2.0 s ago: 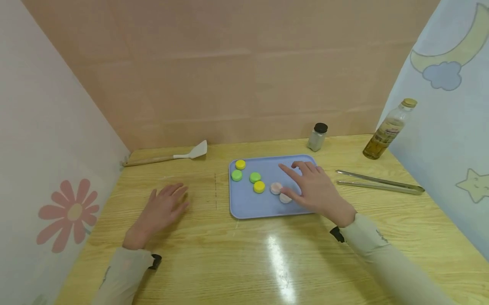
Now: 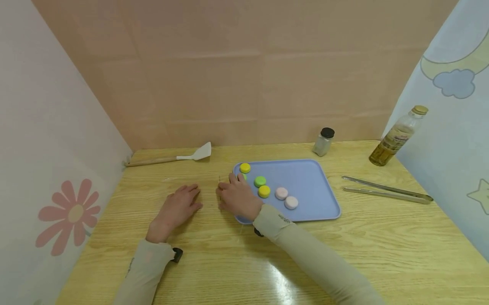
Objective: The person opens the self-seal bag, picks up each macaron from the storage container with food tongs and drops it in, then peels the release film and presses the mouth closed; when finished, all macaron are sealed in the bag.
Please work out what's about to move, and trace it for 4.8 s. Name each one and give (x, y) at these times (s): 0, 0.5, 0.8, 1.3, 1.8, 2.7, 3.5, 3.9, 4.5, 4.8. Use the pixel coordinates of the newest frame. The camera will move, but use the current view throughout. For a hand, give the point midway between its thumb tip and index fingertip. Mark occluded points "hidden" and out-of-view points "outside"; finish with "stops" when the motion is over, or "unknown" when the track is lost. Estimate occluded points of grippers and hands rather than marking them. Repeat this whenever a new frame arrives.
left hand: (202, 198) (200, 199) (198, 199) (197, 200) (199, 196) (193, 196) (193, 192) (194, 192) (200, 201) (196, 200)

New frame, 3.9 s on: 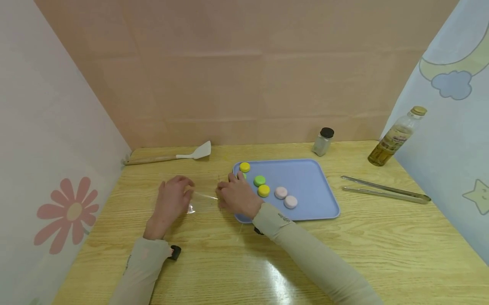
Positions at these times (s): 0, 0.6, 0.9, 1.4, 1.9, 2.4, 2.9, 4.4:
clear self-seal plastic bag: (200, 195) (202, 194) (200, 194) (200, 194) (199, 194) (198, 193) (196, 184) (204, 193)
left hand: (194, 190) (199, 200) (196, 198) (195, 200) (193, 195) (192, 193) (177, 174) (202, 196)
right hand: (220, 201) (221, 201) (221, 202) (221, 201) (223, 190) (216, 191) (219, 185) (221, 191)

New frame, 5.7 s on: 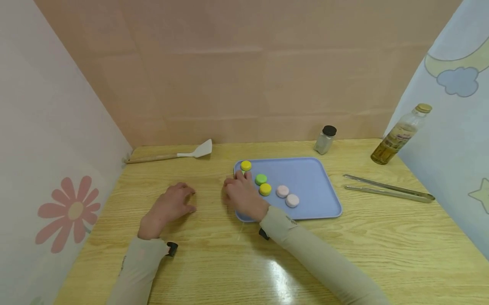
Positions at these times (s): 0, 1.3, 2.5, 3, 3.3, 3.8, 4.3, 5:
left hand: (197, 203) (198, 199) (193, 194) stops
right hand: (228, 200) (227, 202) (236, 190) (270, 198) (316, 208) (381, 215) (429, 213) (432, 208)

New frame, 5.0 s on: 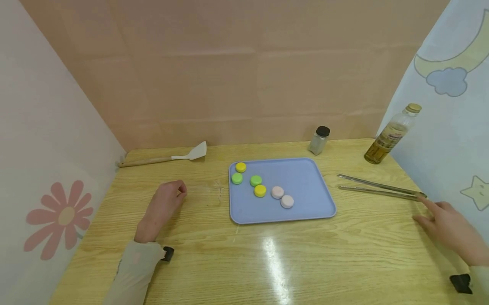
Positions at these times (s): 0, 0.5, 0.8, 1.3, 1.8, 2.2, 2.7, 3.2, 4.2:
metal food tongs: (383, 188) (383, 188) (383, 188) (381, 188) (373, 187) (372, 184) (371, 183) (373, 183) (366, 187)
right hand: (424, 206) (421, 198) (418, 195) (404, 191) (396, 191) (395, 191) (396, 191) (399, 193) (394, 197)

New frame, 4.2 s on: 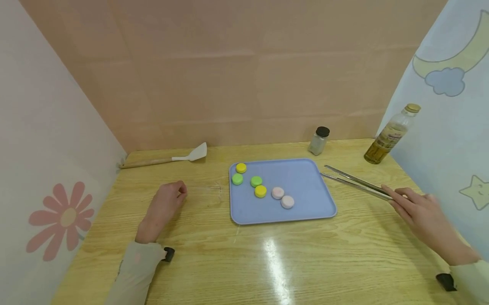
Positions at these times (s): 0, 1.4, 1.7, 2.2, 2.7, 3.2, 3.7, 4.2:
metal food tongs: (366, 186) (336, 209) (331, 209) (329, 208) (330, 208) (326, 204) (291, 191) (262, 190)
pale pink macaron: (287, 202) (287, 202) (287, 202) (287, 200) (288, 201) (282, 196) (251, 186) (224, 189)
right hand: (394, 196) (362, 216) (357, 216) (351, 215) (353, 216) (351, 210) (311, 197) (277, 194)

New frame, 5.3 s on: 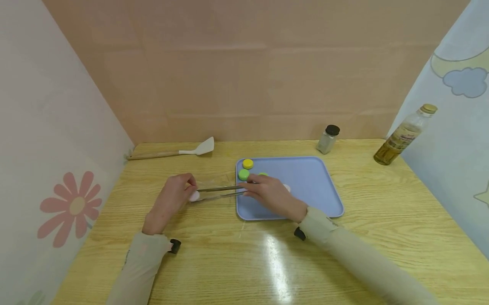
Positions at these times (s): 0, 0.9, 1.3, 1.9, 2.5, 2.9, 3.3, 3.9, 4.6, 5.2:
metal food tongs: (231, 191) (228, 195) (228, 194) (249, 191) (293, 199) (320, 206) (340, 209) (336, 208) (324, 202) (325, 203)
right hand: (244, 193) (238, 197) (243, 195) (269, 195) (315, 205) (342, 215) (363, 221) (358, 219) (345, 212) (345, 211)

